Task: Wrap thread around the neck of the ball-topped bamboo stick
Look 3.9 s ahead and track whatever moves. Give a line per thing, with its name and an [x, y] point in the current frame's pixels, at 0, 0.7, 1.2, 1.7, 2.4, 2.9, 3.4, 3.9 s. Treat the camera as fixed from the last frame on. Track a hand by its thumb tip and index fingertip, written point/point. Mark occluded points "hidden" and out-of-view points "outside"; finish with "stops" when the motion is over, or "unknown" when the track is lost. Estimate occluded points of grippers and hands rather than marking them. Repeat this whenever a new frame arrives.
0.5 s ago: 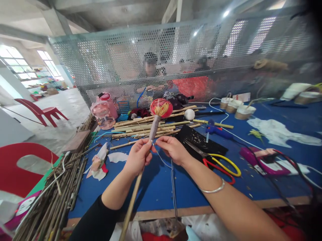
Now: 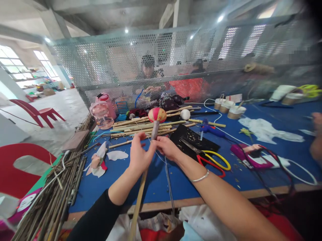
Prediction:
gray thread: [167, 171] [168, 170] [170, 164] [170, 166] [168, 168] [168, 164] [168, 167] [169, 167]
left hand: [159, 145]/[154, 136] [166, 146]/[165, 134] [155, 144]/[152, 142] [157, 144]/[153, 144] [155, 141]/[155, 146] [154, 144]/[151, 141] [156, 144]/[155, 143] [154, 143]/[152, 145]

